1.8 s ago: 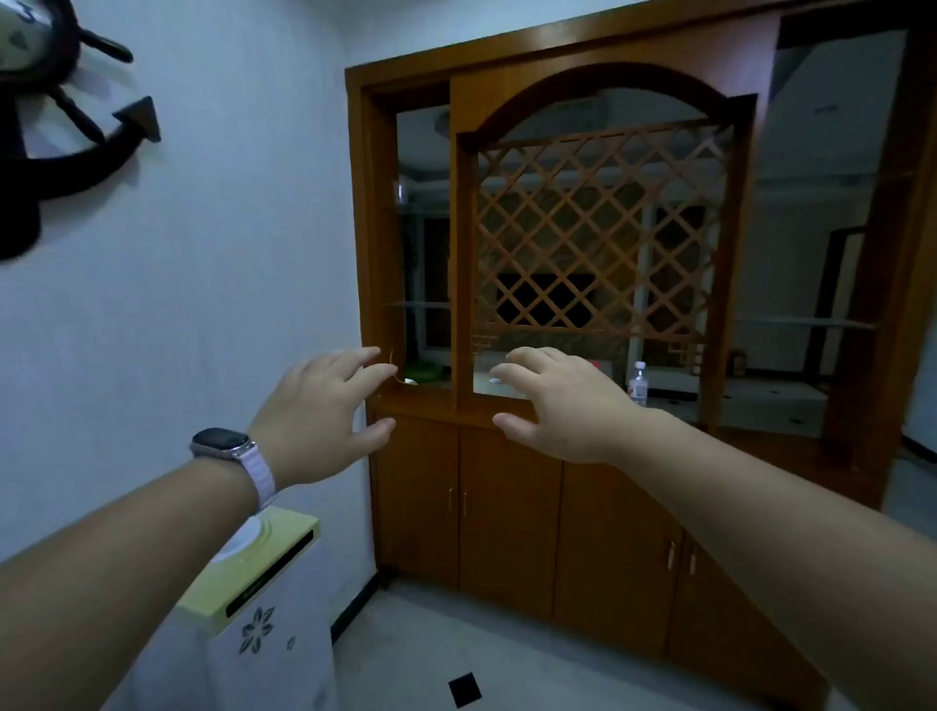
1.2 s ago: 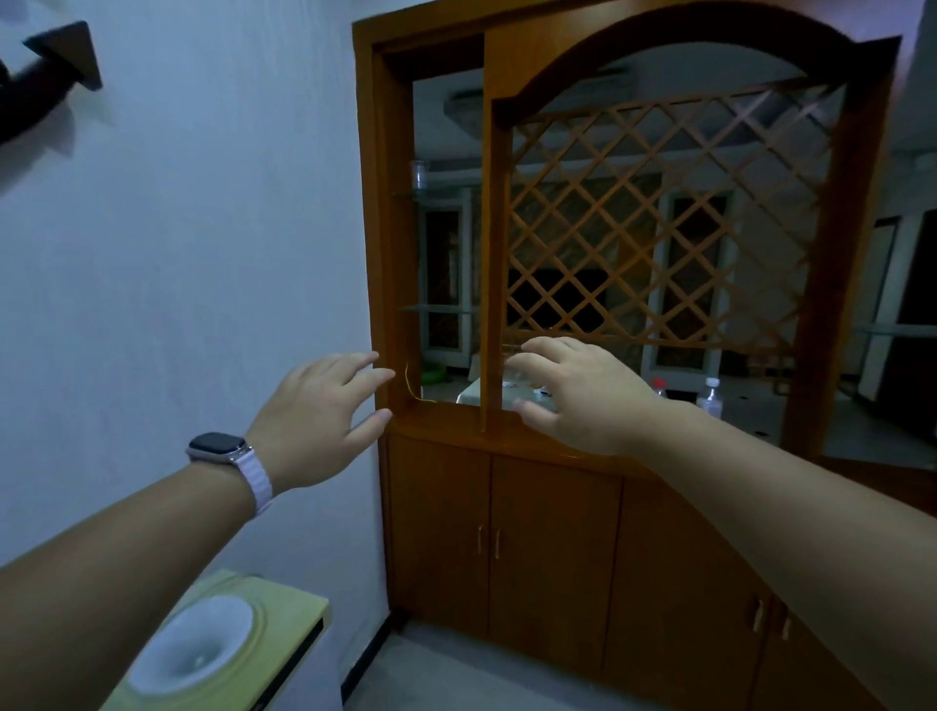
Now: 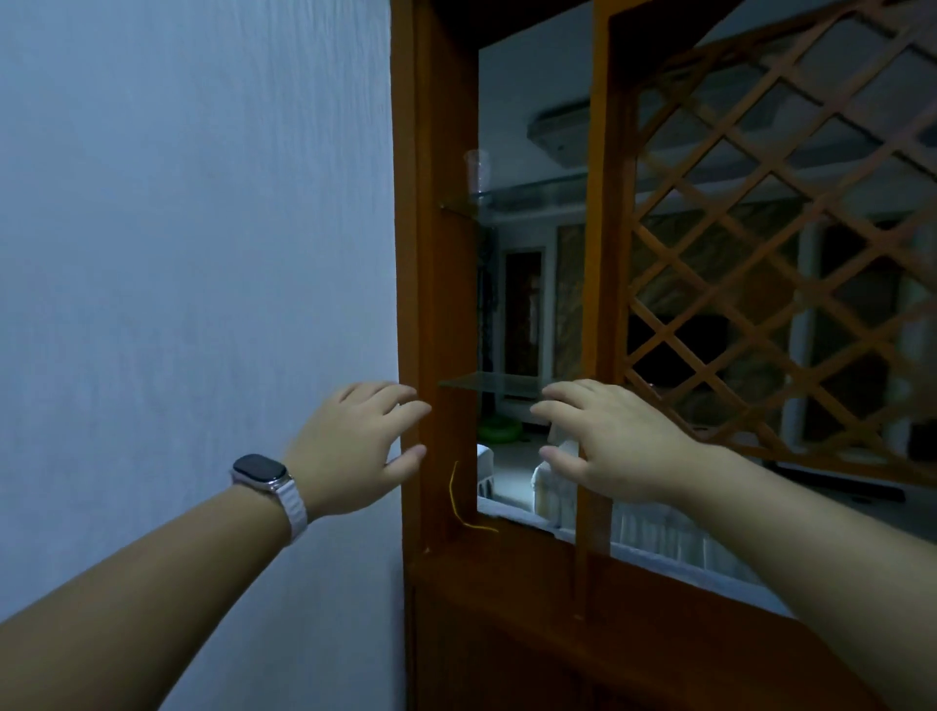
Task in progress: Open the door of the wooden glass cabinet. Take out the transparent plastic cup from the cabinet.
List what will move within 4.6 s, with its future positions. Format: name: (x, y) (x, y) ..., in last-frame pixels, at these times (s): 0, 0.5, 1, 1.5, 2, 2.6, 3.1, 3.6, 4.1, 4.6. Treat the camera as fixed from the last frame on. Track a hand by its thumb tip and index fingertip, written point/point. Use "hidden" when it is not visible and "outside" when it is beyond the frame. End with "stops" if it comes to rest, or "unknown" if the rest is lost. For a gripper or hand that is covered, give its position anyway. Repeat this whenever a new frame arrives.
transparent plastic cup: (477, 174) (477, 174) (477, 174) (477, 174) (477, 174) (480, 173) (478, 163) (476, 167) (476, 235) (516, 327)
left hand: (422, 448)/(416, 419) (400, 337)/(398, 319) (436, 241)/(433, 226) (441, 179)/(439, 170) (458, 153)/(456, 158) (476, 163)/(475, 164) (474, 150)/(475, 152) (476, 156)/(481, 150) (474, 227)/(485, 224) (506, 320)/(521, 308)
right hand: (537, 444)/(526, 396) (482, 334)/(486, 303) (487, 241)/(491, 209) (480, 168)/(488, 150) (487, 155)/(504, 158) (479, 165)/(499, 173) (482, 155)/(489, 160) (479, 165)/(476, 173) (483, 242)/(478, 245) (515, 333)/(509, 331)

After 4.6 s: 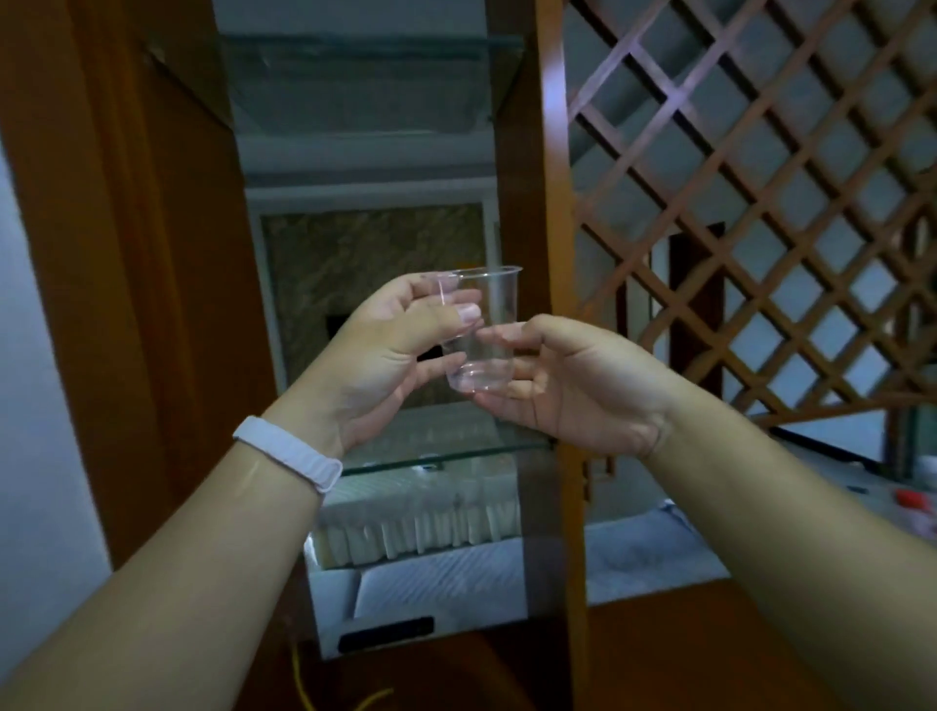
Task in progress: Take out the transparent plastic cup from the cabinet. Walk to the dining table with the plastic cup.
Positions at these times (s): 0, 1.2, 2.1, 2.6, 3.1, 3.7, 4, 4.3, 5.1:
transparent plastic cup: (479, 328) outside outside hidden hidden hidden hidden hidden hidden
left hand: (472, 314)/(465, 285) outside outside unknown
right hand: (498, 341)/(461, 338) outside outside unknown

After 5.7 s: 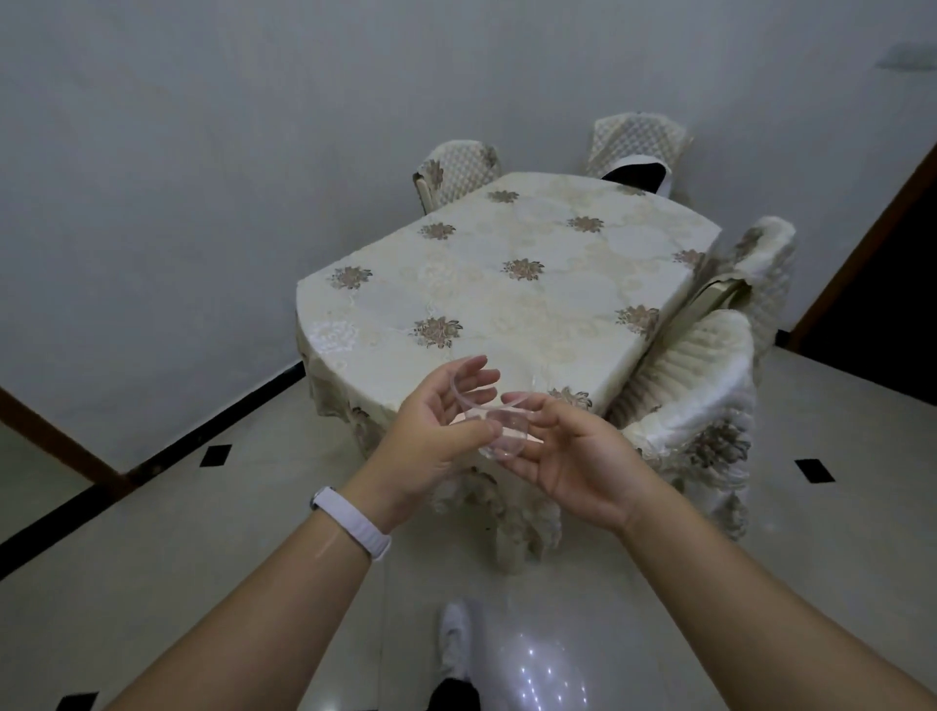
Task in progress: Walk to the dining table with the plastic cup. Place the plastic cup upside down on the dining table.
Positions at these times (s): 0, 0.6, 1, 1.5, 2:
transparent plastic cup: (493, 408) (492, 273) (515, 275) (524, 331) (519, 345)
left hand: (494, 428)/(486, 365) (488, 282)/(488, 246) (517, 278)/(511, 255) (528, 342)/(518, 317) (526, 353)/(516, 332)
right hand: (524, 422)/(502, 402) (509, 282)/(503, 277) (525, 287)/(521, 282) (531, 341)/(526, 333) (528, 358)/(521, 344)

